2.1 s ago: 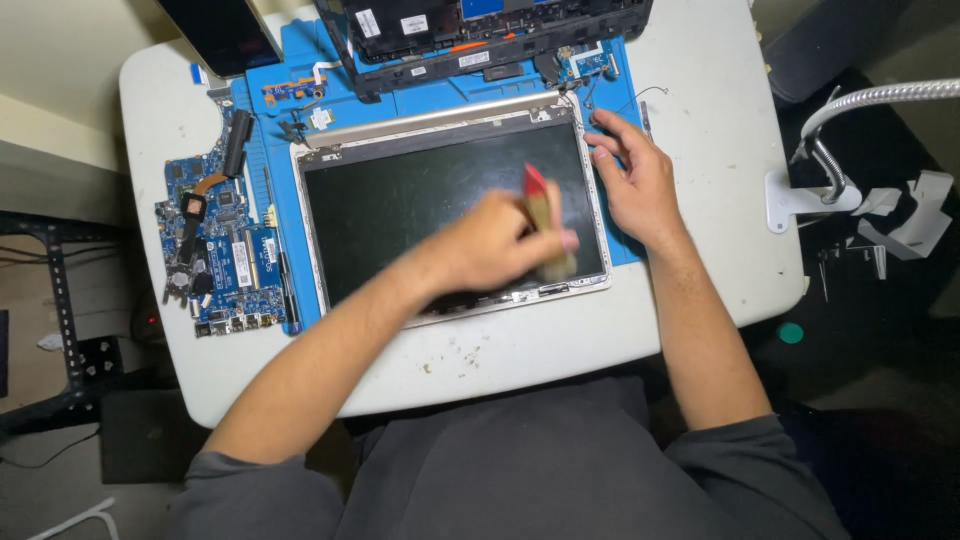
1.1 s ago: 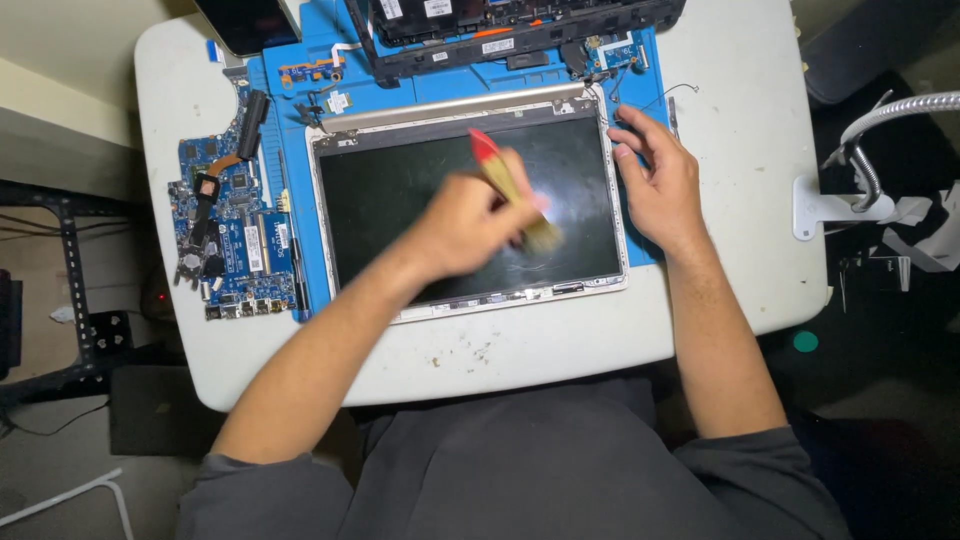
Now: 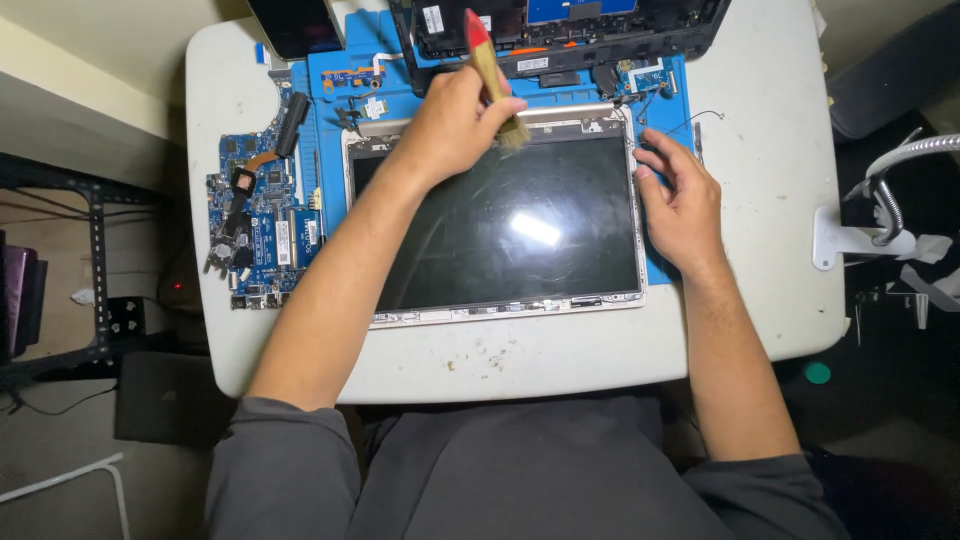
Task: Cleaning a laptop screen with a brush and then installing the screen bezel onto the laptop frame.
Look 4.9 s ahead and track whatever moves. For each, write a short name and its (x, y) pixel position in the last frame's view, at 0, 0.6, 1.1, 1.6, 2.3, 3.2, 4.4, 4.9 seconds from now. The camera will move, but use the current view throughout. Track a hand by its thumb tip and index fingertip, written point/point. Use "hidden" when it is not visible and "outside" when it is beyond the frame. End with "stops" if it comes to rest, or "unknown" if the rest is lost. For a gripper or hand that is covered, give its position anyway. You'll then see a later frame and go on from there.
wooden paintbrush with red tip: (494, 81) (506, 174) (465, 147) (448, 91) (492, 260) (355, 89) (317, 141) (296, 113)
left hand: (524, 102)/(508, 98) (524, 201)/(514, 197) (493, 167)/(483, 168) (472, 109)/(463, 111) (505, 290)/(489, 278) (383, 108)/(373, 106) (345, 161)/(341, 157) (323, 126)/(320, 125)
right hand: (643, 169)/(646, 132) (629, 177)/(648, 133) stops

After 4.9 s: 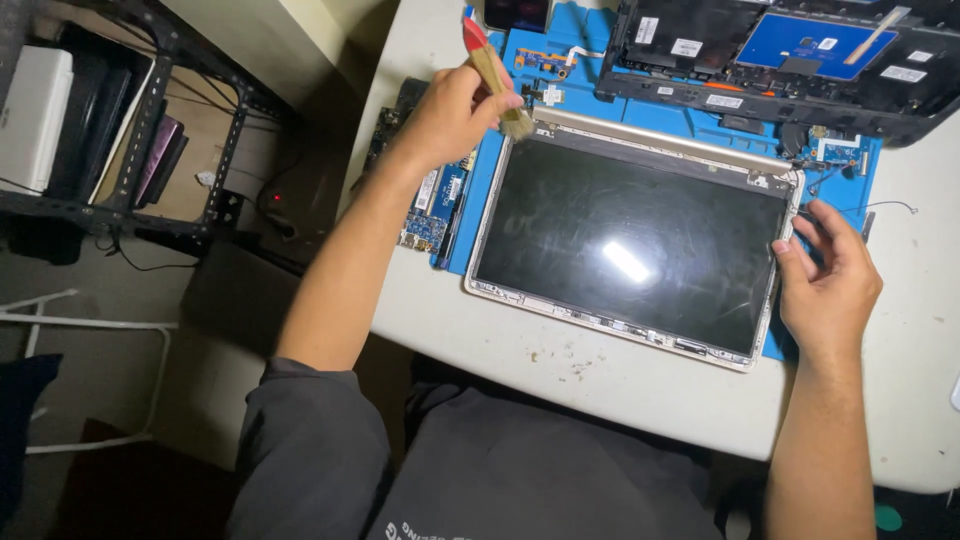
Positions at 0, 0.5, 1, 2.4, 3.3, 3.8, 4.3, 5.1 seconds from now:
wooden paintbrush with red tip: (497, 78) (502, 255) (534, 214) (738, 133) (786, 288) (791, 250) (713, 120) (783, 205)
left hand: (515, 97)/(510, 95) (509, 285)/(500, 280) (546, 245)/(537, 248) (770, 143)/(748, 144) (793, 322)/(776, 307) (805, 275)/(798, 263) (746, 131)/(725, 135) (807, 226)/(784, 230)
right hand: (783, 243)/(816, 204) (782, 241)/(814, 205) (784, 242)/(816, 205) (822, 241)/(842, 202) stops

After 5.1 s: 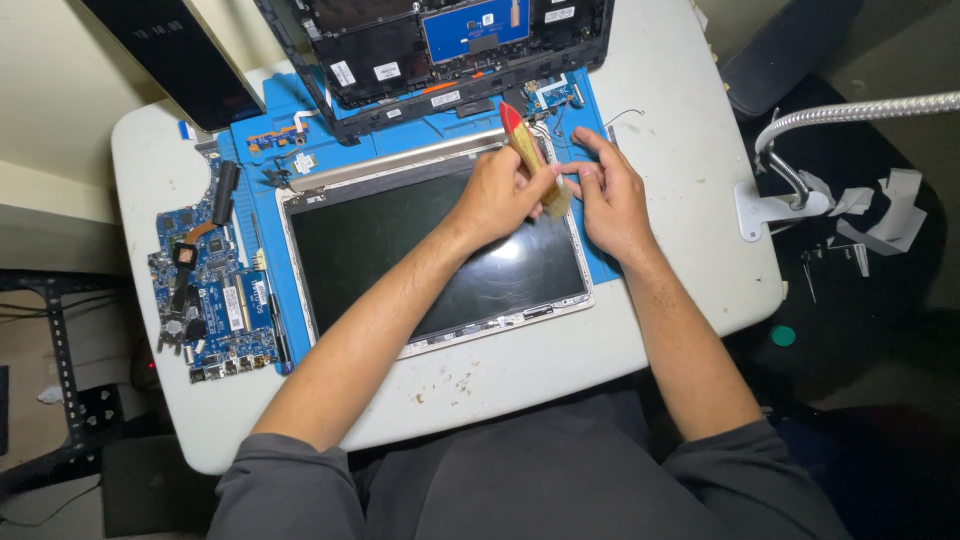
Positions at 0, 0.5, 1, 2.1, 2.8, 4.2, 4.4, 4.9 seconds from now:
wooden paintbrush with red tip: (534, 159) (584, 257) (532, 201) (519, 138) (257, 188) (288, 321) (266, 280) (276, 207)
left hand: (558, 168)/(549, 177) (597, 277)/(584, 270) (555, 222)/(543, 218) (543, 138)/(532, 151) (287, 175)/(278, 194) (319, 336)/(307, 342) (300, 291)/(295, 308) (305, 206)/(291, 220)
right hand: (589, 170)/(579, 130) (585, 170)/(580, 130) (574, 170)/(579, 128) (577, 171)/(581, 133) (555, 182)/(571, 133) stops

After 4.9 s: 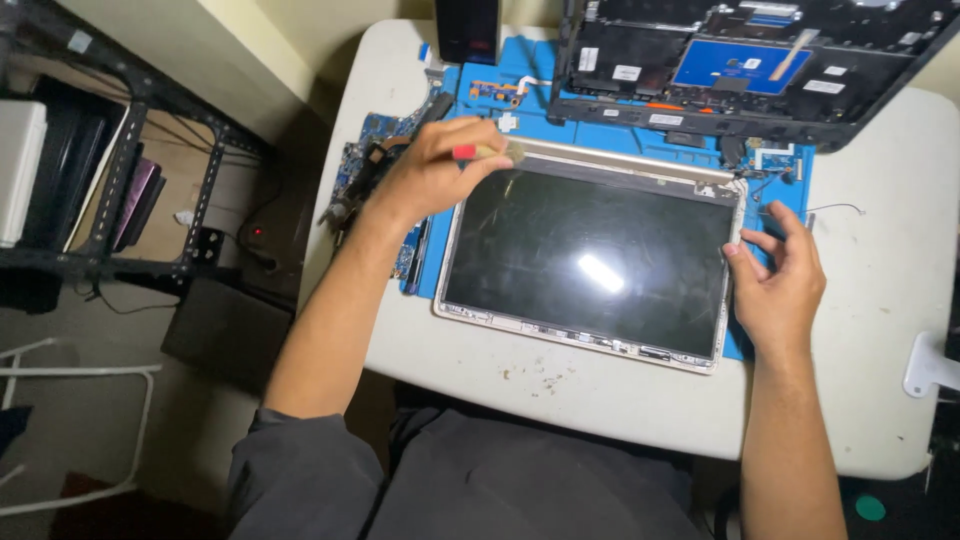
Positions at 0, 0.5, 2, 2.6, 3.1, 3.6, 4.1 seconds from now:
wooden paintbrush with red tip: (486, 152) (460, 154) (771, 245) (657, 240) (604, 278) (741, 347) (883, 263)
left hand: (509, 162)/(491, 168) (475, 161)/(483, 148) (741, 273)/(745, 261) (635, 246)/(621, 268) (599, 262)/(612, 272) (639, 305)/(668, 331) (627, 305)/(652, 315)
right hand: (733, 244)/(776, 204) (734, 244)/(778, 204) (766, 250)/(816, 200) (766, 243)/(811, 201) (699, 341)/(688, 298) (694, 351)/(671, 340) (812, 253)/(862, 237)

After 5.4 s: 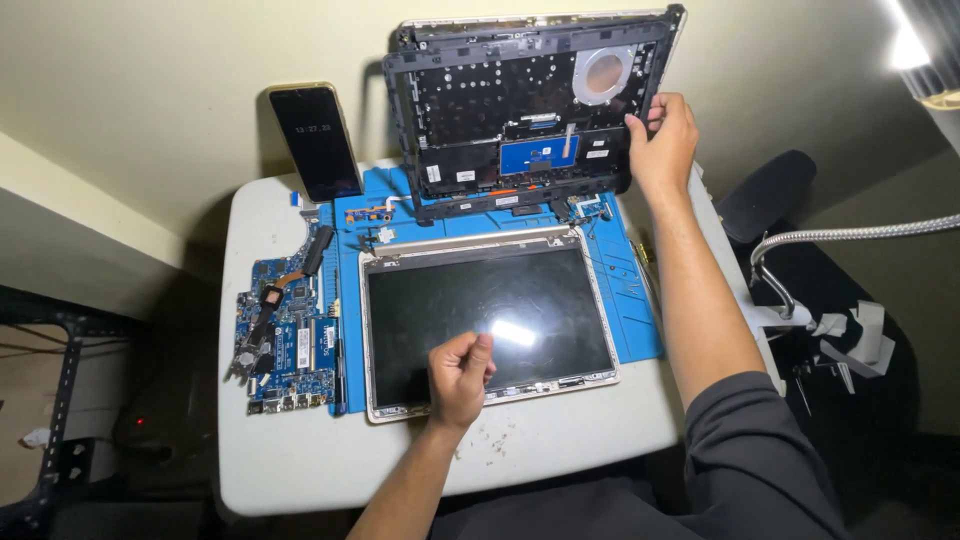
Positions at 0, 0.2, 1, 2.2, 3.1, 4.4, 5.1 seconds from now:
wooden paintbrush with red tip: (650, 267) (650, 267) (650, 267) (650, 267) (654, 264) (608, 260) (588, 281)
black laptop screen bezel: (507, 201) (505, 200) (547, 125) (475, 283) (485, 277) (506, 272) (492, 283)
left hand: (486, 337)/(488, 375) (491, 337)/(491, 376) (286, 372)/(386, 333) (363, 361)/(349, 333) (383, 343)/(373, 322) (382, 353)/(372, 324) (381, 358)/(369, 328)
right hand: (634, 118)/(650, 109) (639, 114)/(647, 119) (657, 140)/(668, 124) (627, 334)/(598, 327) (655, 294)/(674, 274) (645, 272)/(603, 255) (635, 302)/(580, 274)

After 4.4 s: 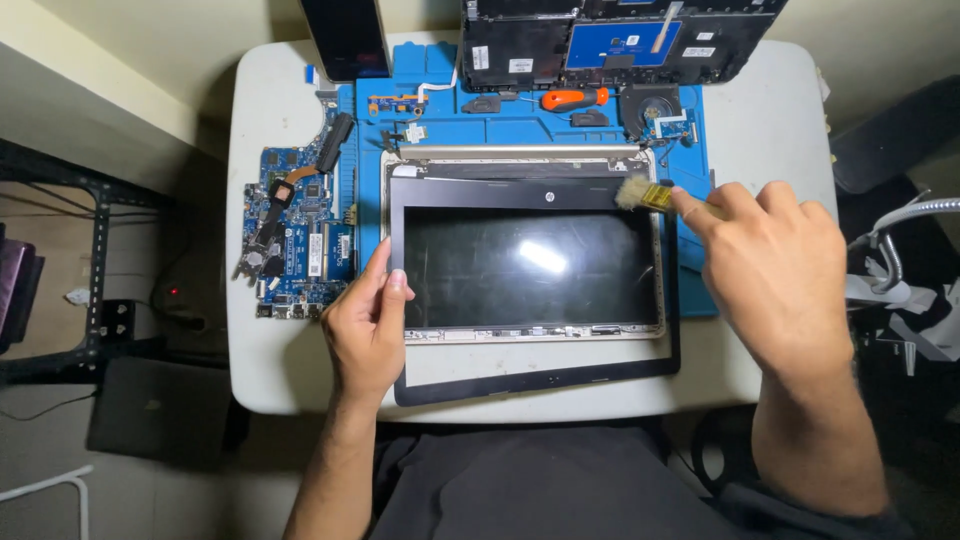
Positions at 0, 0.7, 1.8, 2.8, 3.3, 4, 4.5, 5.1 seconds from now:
wooden paintbrush with red tip: (687, 204) (649, 224) (753, 202) (740, 205) stops
black laptop screen bezel: (549, 197) (542, 203) (541, 204) (553, 197) (522, 210) (521, 175) stops
left hand: (396, 279)/(387, 244) (395, 284)/(384, 248) (408, 274)/(397, 252) (407, 274)/(401, 253) (385, 280)/(366, 245) (395, 241)/(382, 212) (388, 230)/(381, 205) (390, 235)/(385, 208)
right hand: (729, 225)/(678, 194) (699, 256)/(640, 212) (755, 219)/(766, 199) (692, 266)/(698, 234) (666, 270)/(669, 234) (662, 234)/(664, 204) stops

